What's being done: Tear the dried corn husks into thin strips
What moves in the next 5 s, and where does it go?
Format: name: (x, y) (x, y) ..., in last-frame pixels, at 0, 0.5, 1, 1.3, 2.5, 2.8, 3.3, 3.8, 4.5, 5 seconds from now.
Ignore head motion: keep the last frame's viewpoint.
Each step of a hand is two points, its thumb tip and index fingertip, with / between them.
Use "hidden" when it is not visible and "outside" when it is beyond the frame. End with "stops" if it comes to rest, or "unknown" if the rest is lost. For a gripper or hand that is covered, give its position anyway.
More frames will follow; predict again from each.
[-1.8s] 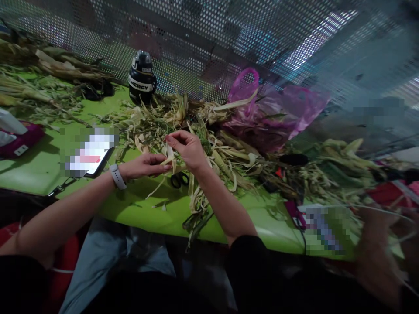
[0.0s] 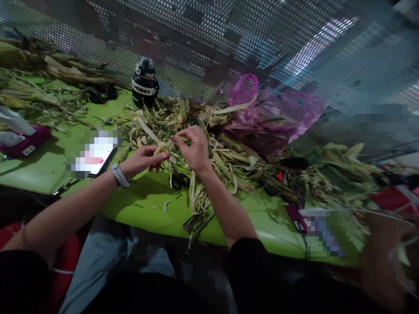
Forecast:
interlaced pale corn husk strips: (164, 147) (153, 137) (150, 134) (150, 134) (151, 135) (165, 163) (169, 168) (162, 155) (163, 155) (164, 152)
left hand: (169, 157)/(167, 162) (161, 145)/(159, 143) (156, 141)/(155, 140) (155, 138)/(158, 135) (156, 140)/(158, 143) (169, 166)/(161, 174) (175, 173)/(159, 178) (165, 148)/(166, 162) (167, 148)/(156, 162) (166, 148)/(154, 166)
right hand: (173, 136)/(176, 138) (163, 144)/(163, 156) (172, 140)/(174, 144) (163, 154)/(162, 147) (147, 171)/(150, 173) (160, 152)/(159, 148) (159, 146)/(156, 147) (165, 146)/(170, 159) (166, 154)/(168, 155) (168, 148)/(172, 149)

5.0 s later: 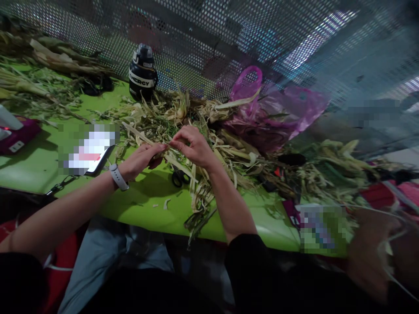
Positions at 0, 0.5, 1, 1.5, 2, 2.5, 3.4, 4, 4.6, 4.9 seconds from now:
interlaced pale corn husk strips: (165, 149) (153, 130) (155, 132) (159, 136) (156, 133) (166, 144) (163, 143) (164, 140) (145, 124) (144, 128)
left hand: (167, 144)/(154, 163) (155, 131)/(164, 131) (157, 134)/(158, 132) (164, 141)/(162, 143) (159, 136)/(156, 138) (167, 147)/(163, 153) (166, 149)/(164, 154) (166, 144)/(167, 146) (152, 128)/(147, 126) (153, 134)/(150, 128)
right hand: (168, 145)/(173, 146) (170, 140)/(170, 142) (154, 153)/(157, 160) (167, 135)/(169, 152) (158, 154)/(162, 164) (178, 129)/(168, 135) (168, 140)/(165, 141) (170, 135)/(168, 136) (172, 133)/(162, 139) (157, 147)/(156, 153)

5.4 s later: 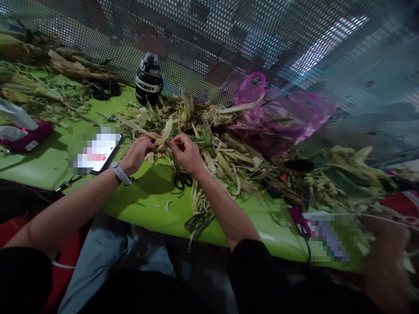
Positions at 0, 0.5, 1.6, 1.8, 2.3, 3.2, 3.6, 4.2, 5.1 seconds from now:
interlaced pale corn husk strips: (162, 142) (154, 132) (155, 133) (150, 133) (162, 144) (166, 139) (164, 140) (166, 143) (176, 164)
left hand: (156, 144)/(161, 141) (156, 136)/(154, 132) (159, 137)/(153, 130) (153, 134)/(148, 131) (157, 146)/(161, 145) (165, 147)/(164, 144) (165, 149)/(164, 142) (169, 154)/(167, 151) (174, 171)/(169, 177)
right hand: (167, 144)/(171, 146) (162, 146)/(170, 135) (165, 145)/(172, 131) (163, 151)/(164, 146) (168, 143)/(173, 145) (181, 134)/(173, 132) (168, 140)/(175, 137) (165, 145)/(172, 138) (173, 139)/(176, 145)

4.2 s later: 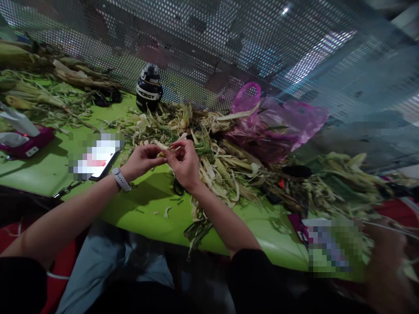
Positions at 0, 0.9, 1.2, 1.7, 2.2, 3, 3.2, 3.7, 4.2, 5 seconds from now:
interlaced pale corn husk strips: (166, 150) (176, 171) (174, 171) (169, 153) (169, 157) (156, 139) (160, 143) (150, 137) (159, 146) (171, 153)
left hand: (169, 161)/(167, 158) (174, 178)/(168, 183) (174, 168)/(169, 178) (170, 152)/(167, 161) (173, 159)/(166, 167) (160, 143)/(164, 141) (165, 145)/(166, 149) (155, 137)/(155, 144) (165, 150)/(157, 152) (169, 158)/(165, 164)
right hand: (165, 151)/(172, 145) (173, 146)/(175, 152) (168, 149)/(169, 153) (177, 139)/(171, 143) (180, 139)/(177, 145) (159, 156)/(158, 156) (154, 159)/(156, 162) (159, 156)/(160, 161) (163, 153)/(166, 162) (172, 145)/(170, 151)

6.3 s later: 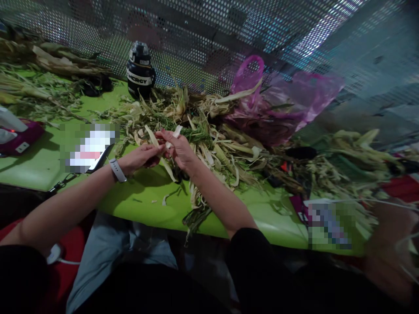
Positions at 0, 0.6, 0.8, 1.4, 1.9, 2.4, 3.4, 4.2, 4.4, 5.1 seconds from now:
interlaced pale corn husk strips: (164, 150) (163, 150) (161, 142) (161, 145) (162, 152) (158, 141) (148, 131) (148, 132) (148, 131) (141, 126)
left hand: (165, 146)/(163, 160) (167, 151)/(154, 165) (164, 143)/(157, 158) (163, 144)/(157, 154) (165, 153)/(157, 163) (161, 142)/(158, 154) (152, 134)/(156, 134) (154, 136)/(155, 140) (152, 132)/(151, 136) (147, 131)/(148, 125)
right hand: (159, 131)/(158, 138) (161, 132)/(161, 138) (162, 129)/(161, 136) (168, 130)/(168, 135) (157, 138)/(158, 139) (161, 133)/(159, 138) (149, 145)/(152, 156) (160, 135)/(161, 149) (155, 141)/(157, 154) (144, 153)/(146, 154)

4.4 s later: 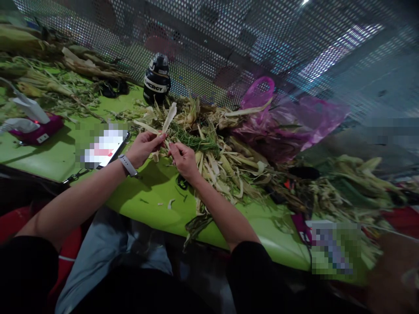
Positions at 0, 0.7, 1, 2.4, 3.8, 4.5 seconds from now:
interlaced pale corn husk strips: (164, 134) (158, 129) (168, 144) (156, 126) (171, 140) (165, 142)
left hand: (168, 136)/(166, 140) (163, 134)/(164, 129) (173, 151)/(172, 152) (161, 129)/(162, 132) (172, 149)/(173, 141) (168, 149)/(166, 144)
right hand: (170, 145)/(169, 157) (157, 155)/(158, 156) (169, 145)/(169, 134) (174, 139)/(171, 149) (174, 140)/(178, 145) (167, 152)/(166, 151)

